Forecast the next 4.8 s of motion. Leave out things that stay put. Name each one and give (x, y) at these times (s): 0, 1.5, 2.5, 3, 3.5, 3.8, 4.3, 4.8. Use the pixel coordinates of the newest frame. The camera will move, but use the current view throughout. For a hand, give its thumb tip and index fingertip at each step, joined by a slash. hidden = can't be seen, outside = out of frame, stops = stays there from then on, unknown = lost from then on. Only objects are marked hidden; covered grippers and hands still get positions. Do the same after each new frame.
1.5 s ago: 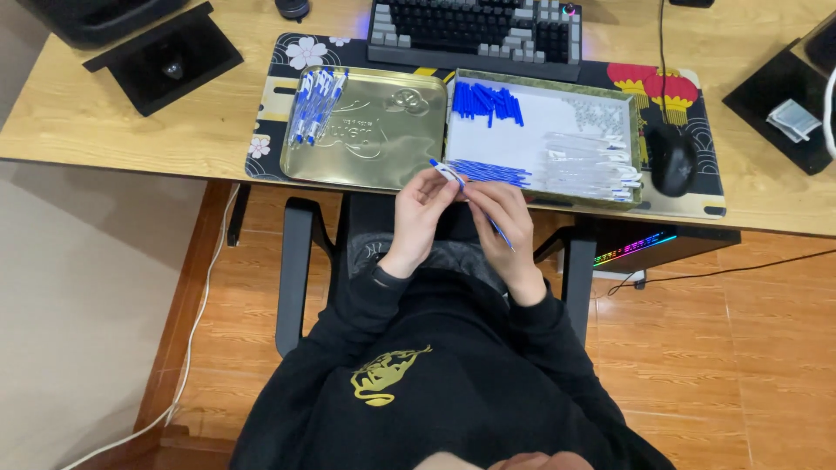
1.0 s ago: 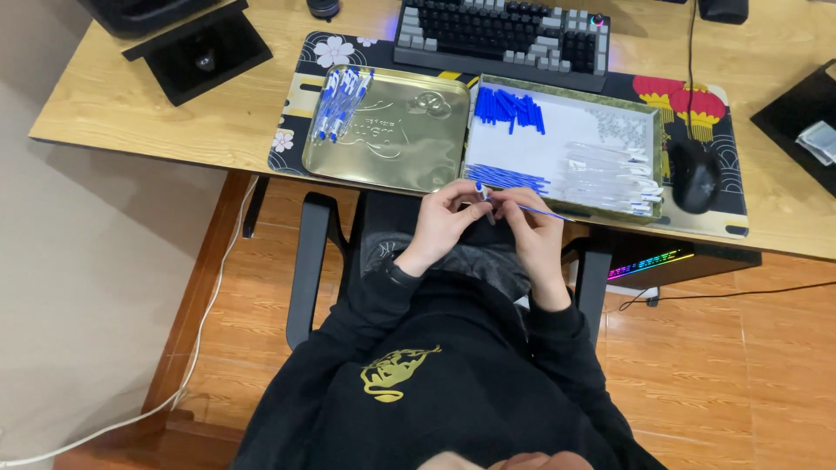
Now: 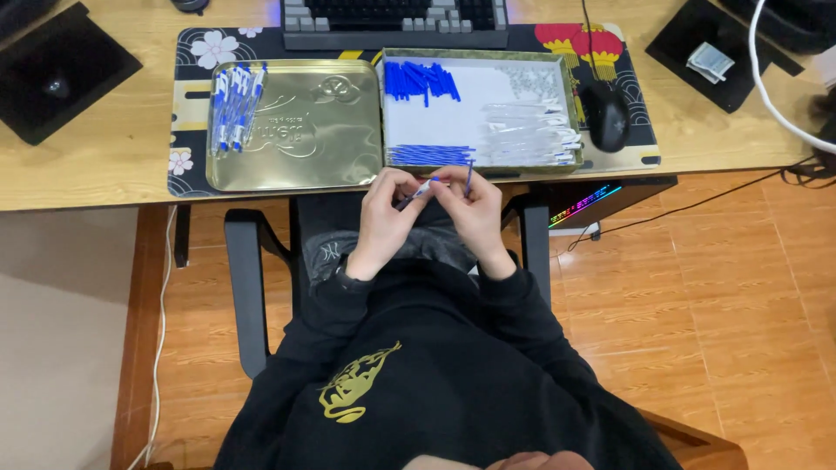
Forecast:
thin blue refill rod: (469, 179) (403, 10) hidden hidden (532, 29) (519, 49) (447, 100) (490, 92)
clear pen with white clip: (421, 192) (401, 171) (486, 58) (467, 96) (527, 16) (515, 37) (443, 88) (482, 93)
blue ink refill: hidden hidden (428, 150) (419, 146) (412, 149) (416, 128) (417, 120) (420, 135)
left hand: (433, 191)/(417, 188) (403, 166)/(402, 132) (415, 163)/(423, 161) (413, 166)/(420, 164) (406, 157)/(412, 158) (398, 151)/(404, 149) (421, 144)/(437, 134) (440, 187)/(461, 188)
right hand: (432, 184)/(436, 172) (401, 18)/(403, 48) (455, 65)/(462, 70) (430, 117)/(426, 106) (522, 45)/(530, 58) (511, 67)/(520, 67) (416, 102)/(427, 108) (437, 143)/(435, 136)

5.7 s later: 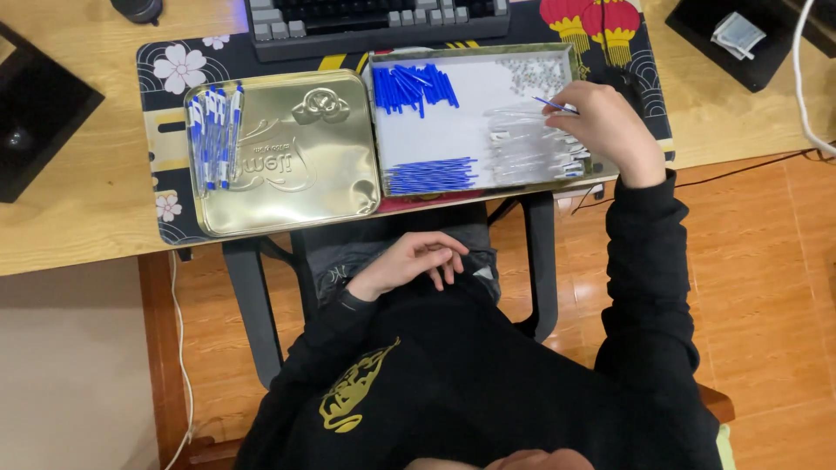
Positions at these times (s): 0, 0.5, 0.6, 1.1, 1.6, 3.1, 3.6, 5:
thin blue refill rod: (556, 106) (549, 95) (542, 109) (561, 157) (540, 190) (456, 258) (453, 270) (494, 209)
clear pen with white clip: hidden hidden hidden hidden (272, 147) (407, 247) (402, 237) (430, 237)
blue pen plunger: hidden hidden hidden hidden (273, 107) (394, 204) (378, 204) (447, 219)
left hand: (451, 255)/(468, 255) (404, 216)/(421, 209) (355, 185)/(370, 175) (253, 148)/(251, 142) (273, 180)/(262, 164) (403, 224)/(411, 214) (393, 219)/(392, 205) (435, 242)/(428, 231)
right hand: (549, 119)/(548, 117) (542, 110)/(546, 101) (536, 120)/(534, 115) (541, 165)/(525, 190) (526, 185)/(503, 206) (423, 246)/(410, 241) (418, 250)/(406, 246) (457, 209)/(451, 207)

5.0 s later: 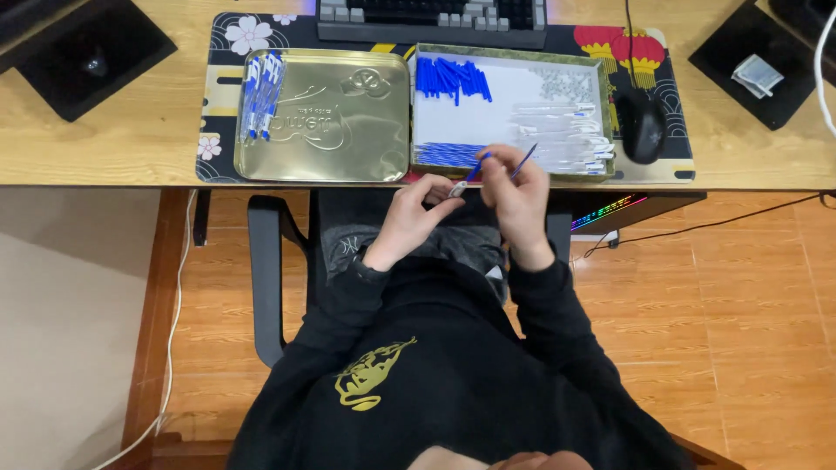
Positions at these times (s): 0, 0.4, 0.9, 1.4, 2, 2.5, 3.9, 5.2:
thin blue refill rod: (522, 162) (492, 31) (489, 40) (447, 136) (508, 85) (468, 128) (466, 122) (572, 106)
clear pen with white clip: (457, 191) (459, 192) (450, 197) (436, 180) (492, 72) (441, 92) (452, 105) (562, 128)
blue pen plunger: (477, 168) (488, 71) hidden hidden hidden hidden hidden hidden
left hand: (460, 202)/(454, 190) (459, 204)/(460, 185) (453, 196)/(456, 172) (397, 160)/(409, 154) (416, 171)/(427, 164) (411, 169)/(422, 161) (446, 189)/(465, 177) (461, 199)/(476, 193)
right hand: (488, 159)/(482, 156) (475, 51)/(482, 58) (469, 52)/(483, 61) (429, 150)/(420, 139) (469, 88)/(460, 86) (420, 127)/(421, 128) (463, 131)/(463, 124) (565, 120)/(569, 126)

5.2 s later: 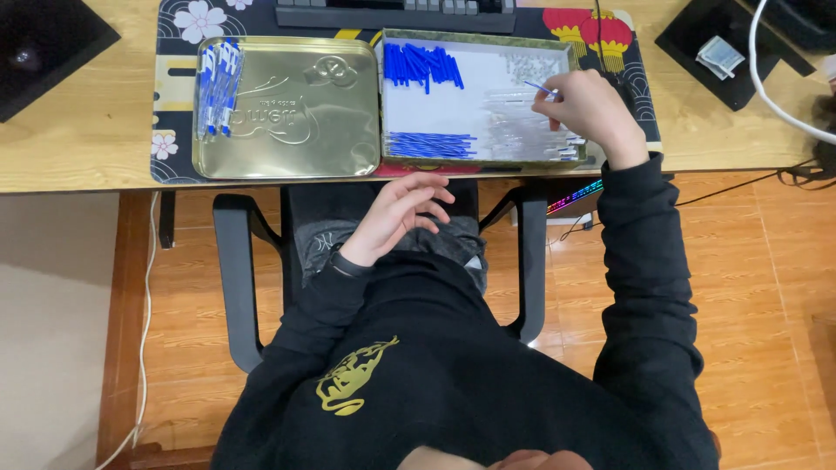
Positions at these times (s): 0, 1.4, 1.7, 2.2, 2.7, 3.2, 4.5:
thin blue refill rod: (542, 89) (498, 108) (489, 117) (464, 139) (490, 161) (517, 184) (437, 208)
clear pen with white clip: hidden hidden hidden (401, 156) (408, 165) (387, 186) (399, 167)
blue pen plunger: hidden hidden hidden hidden (355, 185) (360, 146) (374, 140)
left hand: (433, 190)/(448, 183) (234, 98)/(222, 90) (242, 99)/(223, 108) (394, 166)/(393, 160) (398, 174)/(386, 166) (382, 159)/(402, 167) (397, 165)/(394, 147)
right hand: (535, 104)/(540, 110) (489, 116)/(493, 124) (480, 125)/(490, 141) (447, 141)/(433, 123) (473, 159)/(448, 165) (496, 162)/(468, 151) (413, 185)/(404, 174)

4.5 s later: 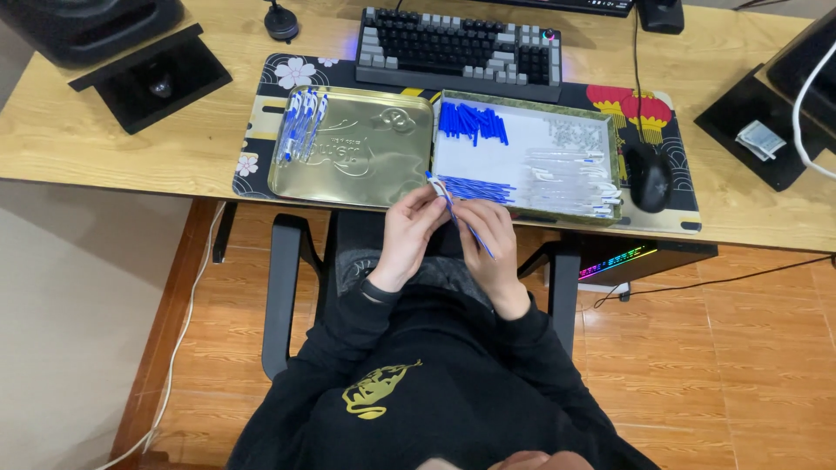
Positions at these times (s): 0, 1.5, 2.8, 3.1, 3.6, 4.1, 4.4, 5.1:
thin blue refill rod: (477, 238) (603, 159) (489, 84) (467, 184) (516, 121) (491, 135) (550, 94) (481, 161)
clear pen with white clip: (447, 200) (466, 218) (456, 221) (448, 202) (491, 111) (482, 107) (548, 85) (461, 145)
blue pen plunger: (428, 175) (550, 161) hidden hidden hidden hidden hidden hidden
blue ink refill: hidden hidden hidden hidden (460, 187) (451, 178) (465, 167) (452, 176)
left hand: (445, 199)/(444, 185) (475, 229)/(470, 212) (455, 212)/(454, 178) (411, 180)/(418, 174) (446, 209)/(457, 211) (439, 203)/(448, 209) (447, 202)/(454, 208) (445, 202)/(455, 204)
right hand: (458, 215)/(452, 204) (563, 152)/(560, 146) (482, 90)/(489, 117) (447, 191)/(440, 175) (475, 133)/(479, 123) (456, 143)/(455, 149) (541, 114)/(550, 122) (453, 169)/(450, 164)

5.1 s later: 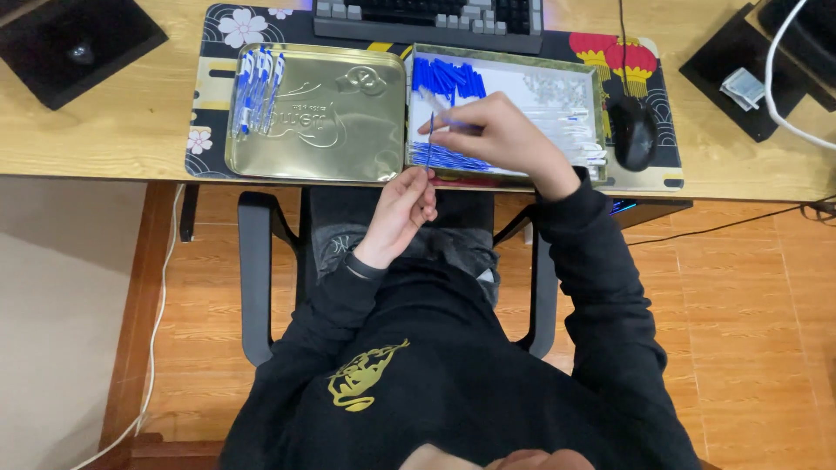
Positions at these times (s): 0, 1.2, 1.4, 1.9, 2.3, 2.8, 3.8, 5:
thin blue refill rod: (462, 129) (477, 103) (530, 81) (571, 105) (587, 88) (635, 66) (506, 159) (462, 218)
clear pen with white clip: (439, 111) (455, 86) (508, 77) (547, 136) hidden hidden hidden hidden
clear pen with white clip: hidden hidden hidden hidden hidden hidden (431, 151) (422, 174)
left hand: (424, 173)/(435, 174) (434, 185)/(455, 183) (438, 186)/(457, 189) (442, 186)/(460, 193) (363, 132)/(371, 116) (274, 109)/(272, 117) (429, 165)/(427, 149) (417, 168)/(417, 155)
right hand: (431, 140)/(428, 135) (465, 112)/(463, 105) (516, 99)/(512, 77) (566, 127)/(570, 128) (584, 94)/(587, 122) (625, 86)/(609, 102) (480, 152)/(466, 154) (432, 192)/(428, 181)

